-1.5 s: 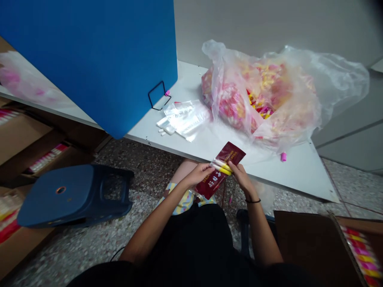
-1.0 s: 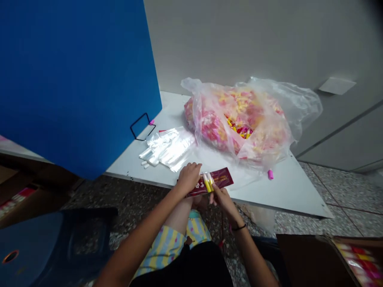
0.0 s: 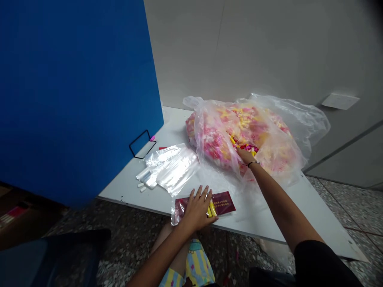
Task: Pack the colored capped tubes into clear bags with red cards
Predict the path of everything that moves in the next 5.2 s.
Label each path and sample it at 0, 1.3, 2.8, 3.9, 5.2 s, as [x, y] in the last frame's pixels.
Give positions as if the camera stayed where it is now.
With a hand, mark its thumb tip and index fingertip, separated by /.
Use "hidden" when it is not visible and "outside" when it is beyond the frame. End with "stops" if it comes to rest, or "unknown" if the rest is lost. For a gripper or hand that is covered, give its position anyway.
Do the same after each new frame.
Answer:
clear bag with red card: [205, 207] [195, 212] [188, 217] stops
pink capped tube: hidden [239, 185] [208, 208] [208, 206] [203, 212]
yellow capped tube: hidden [220, 190] [220, 190] [213, 208] [207, 213]
left hand: [218, 220]/[212, 191] [219, 223]/[209, 191] [219, 222]/[209, 190] [217, 220]/[207, 191] [201, 198]/[203, 197]
right hand: [236, 152]/[237, 151] [234, 185]/[233, 187] [210, 198]/[211, 186] [216, 196]/[212, 193] [208, 202]/[209, 194]

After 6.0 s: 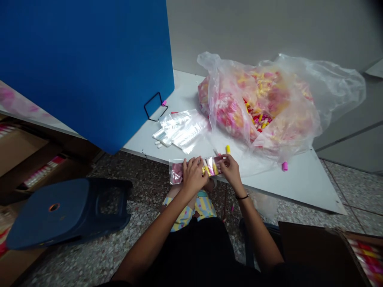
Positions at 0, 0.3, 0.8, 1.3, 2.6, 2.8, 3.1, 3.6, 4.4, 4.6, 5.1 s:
clear bag with red card: [197, 170] [199, 166] [202, 172] [209, 181] [209, 188] [216, 181] [219, 178] [198, 169] [201, 167] stops
pink capped tube: [210, 167] [211, 168] [211, 170] [213, 177] [212, 185] [219, 180] [222, 176] [206, 169] hidden hidden hidden
yellow capped tube: [214, 167] [215, 168] [214, 170] [215, 172] [213, 180] [221, 175] [224, 172] [209, 166] [211, 166] stops
red capped tube: [218, 155] [218, 155] [218, 155] [218, 155] [218, 155] [218, 155] [218, 155] [218, 155] [230, 153] [233, 152] [225, 163]
left hand: [206, 171]/[206, 160] [205, 172]/[207, 158] [206, 173]/[204, 162] [207, 166]/[203, 170] [204, 171]/[204, 178] [210, 180]/[212, 178] [208, 183]/[212, 181] [209, 174]/[208, 156] [221, 173]/[212, 153] [222, 174]/[213, 150] [221, 175]/[215, 151]
right hand: [220, 162]/[220, 157] [219, 168]/[221, 162] [219, 169]/[220, 162] [224, 171]/[222, 169] [221, 174]/[228, 188] [231, 170]/[235, 186] [234, 168]/[235, 183] [215, 166]/[204, 175] [227, 147]/[226, 141] [236, 147]/[238, 142] [224, 155]/[223, 158]

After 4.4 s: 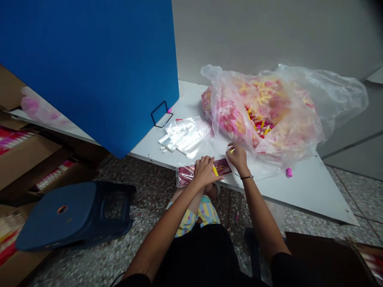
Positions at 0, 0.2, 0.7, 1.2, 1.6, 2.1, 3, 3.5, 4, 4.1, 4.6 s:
clear bag with red card: [204, 171] [205, 172] [205, 172] [206, 173] [206, 172] [207, 173] [207, 172] [207, 172] [207, 175] [210, 180] [220, 180]
pink capped tube: hidden hidden hidden hidden hidden hidden hidden hidden hidden [213, 178] [220, 184]
yellow capped tube: [215, 171] [215, 171] [216, 172] [217, 173] hidden hidden hidden hidden [218, 176] [217, 175] [221, 180]
red capped tube: [234, 158] [236, 157] [228, 168] [221, 172] [221, 173] [222, 173] [222, 172] [222, 172] [222, 173] [220, 173] [225, 178]
yellow capped tube: [232, 151] [232, 151] [232, 151] [232, 151] [235, 157] [246, 154] [228, 168] [226, 168] [225, 171] [225, 171] [230, 177]
left hand: [224, 178]/[216, 158] [225, 178]/[217, 155] [224, 180]/[218, 156] [224, 179]/[219, 156] [225, 179]/[222, 156] [228, 179]/[225, 158] [229, 179]/[226, 157] [229, 179]/[226, 156] [218, 162]/[219, 159] [219, 161]/[219, 163] [218, 165]/[217, 166]
right hand: [230, 152]/[229, 147] [238, 152]/[241, 147] [227, 160]/[226, 163] [221, 163]/[223, 158] [233, 158]/[234, 154] [246, 158]/[245, 153] [231, 162]/[228, 160] [228, 160]/[227, 158] [226, 165]/[225, 162] [226, 167]/[224, 165] [235, 167]/[235, 179]

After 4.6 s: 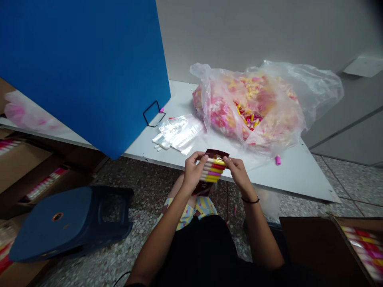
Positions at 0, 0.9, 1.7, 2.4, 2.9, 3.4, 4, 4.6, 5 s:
clear bag with red card: [212, 171] [214, 177] [210, 184] [219, 175] [209, 169] [200, 189] [187, 197] [181, 205] [185, 201]
pink capped tube: [212, 174] [215, 179] [210, 188] [219, 173] [208, 167] [199, 178] [187, 193] [181, 204] [182, 201]
yellow capped tube: [213, 170] [216, 177] [213, 184] [224, 170] [211, 169] [201, 182] [187, 199] [180, 210] [184, 209]
red capped tube: [214, 166] [217, 175] [215, 179] [227, 166] [215, 172] [203, 186] [186, 205] [178, 217] [184, 215]
yellow capped tube: [216, 162] [217, 171] [217, 174] [230, 163] [218, 174] [198, 201] [185, 210] [176, 224] [182, 226]
left hand: [209, 156]/[208, 158] [212, 162]/[212, 167] [213, 169]/[213, 172] [205, 174]/[207, 178] [199, 170]/[203, 164] [202, 180]/[207, 178] [184, 190]/[186, 189] [176, 195]/[178, 199] [179, 202]/[181, 199]
right hand: [225, 157]/[226, 168] [223, 165]/[233, 176] unknown

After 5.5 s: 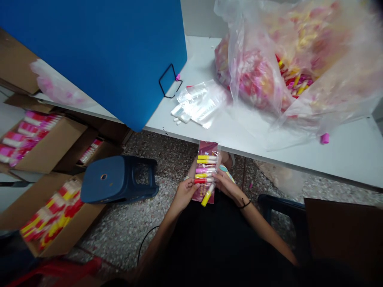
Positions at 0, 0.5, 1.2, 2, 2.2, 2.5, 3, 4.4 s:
clear bag with red card: [206, 172] [200, 166] [199, 164] [214, 156] [201, 170] [214, 160] [226, 166] [214, 181]
pink capped tube: [205, 171] [200, 163] [199, 161] [209, 165] [199, 161] [212, 154] [223, 149] [211, 165]
yellow capped tube: [204, 175] [201, 168] [200, 166] [207, 171] [200, 166] [213, 162] [224, 156] [211, 169]
red capped tube: [203, 181] [203, 173] [200, 171] [206, 176] [201, 170] [214, 170] [226, 164] [212, 174]
yellow capped tube: [208, 195] [207, 183] [201, 175] [206, 181] [202, 175] [214, 179] [228, 174] [214, 180]
left hand: [203, 184]/[202, 183] [204, 185]/[206, 181] [198, 180]/[196, 173] [199, 187]/[199, 193] [197, 178]/[201, 189] [204, 184]/[208, 196] [219, 179]/[223, 189] [211, 184]/[213, 189]
right hand: [211, 173]/[207, 167] [210, 181]/[210, 188] [213, 181]/[210, 166] [219, 187]/[218, 171] [217, 184]/[211, 170] [229, 191]/[230, 179] [244, 187]/[244, 174] [223, 182]/[219, 186]

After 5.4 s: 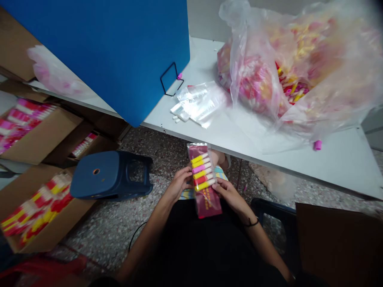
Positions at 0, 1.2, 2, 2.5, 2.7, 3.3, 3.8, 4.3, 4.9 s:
clear bag with red card: [204, 180] [200, 189] [200, 185] [201, 186] [202, 185] [201, 185] [201, 184] [202, 174] [200, 171]
pink capped tube: [202, 168] [200, 179] [200, 178] [203, 181] [203, 179] [203, 176] [200, 170] [202, 161] [201, 159]
yellow capped tube: [203, 174] [200, 185] [200, 185] [201, 187] [202, 186] [202, 183] [201, 180] [201, 170] [200, 166]
red capped tube: [204, 179] [199, 191] [199, 192] [199, 195] [200, 194] [202, 191] [201, 188] [201, 178] [200, 171]
yellow capped tube: [206, 185] [199, 198] [198, 198] [198, 203] [200, 201] [202, 199] [202, 196] [202, 185] [199, 176]
left hand: [194, 174]/[196, 172] [196, 173]/[196, 178] [197, 174]/[196, 179] [200, 174]/[201, 173] [200, 172]/[202, 174] [195, 166]/[197, 175] [198, 180]/[198, 178] [200, 186]/[200, 179] [197, 183]/[195, 187]
right hand: [212, 184]/[207, 183] [206, 163]/[205, 169] [208, 166]/[204, 173] [208, 172]/[204, 174] [208, 170]/[204, 171] [205, 171]/[200, 170] [204, 176]/[199, 177] [207, 175]/[203, 174] [203, 181]/[201, 174]

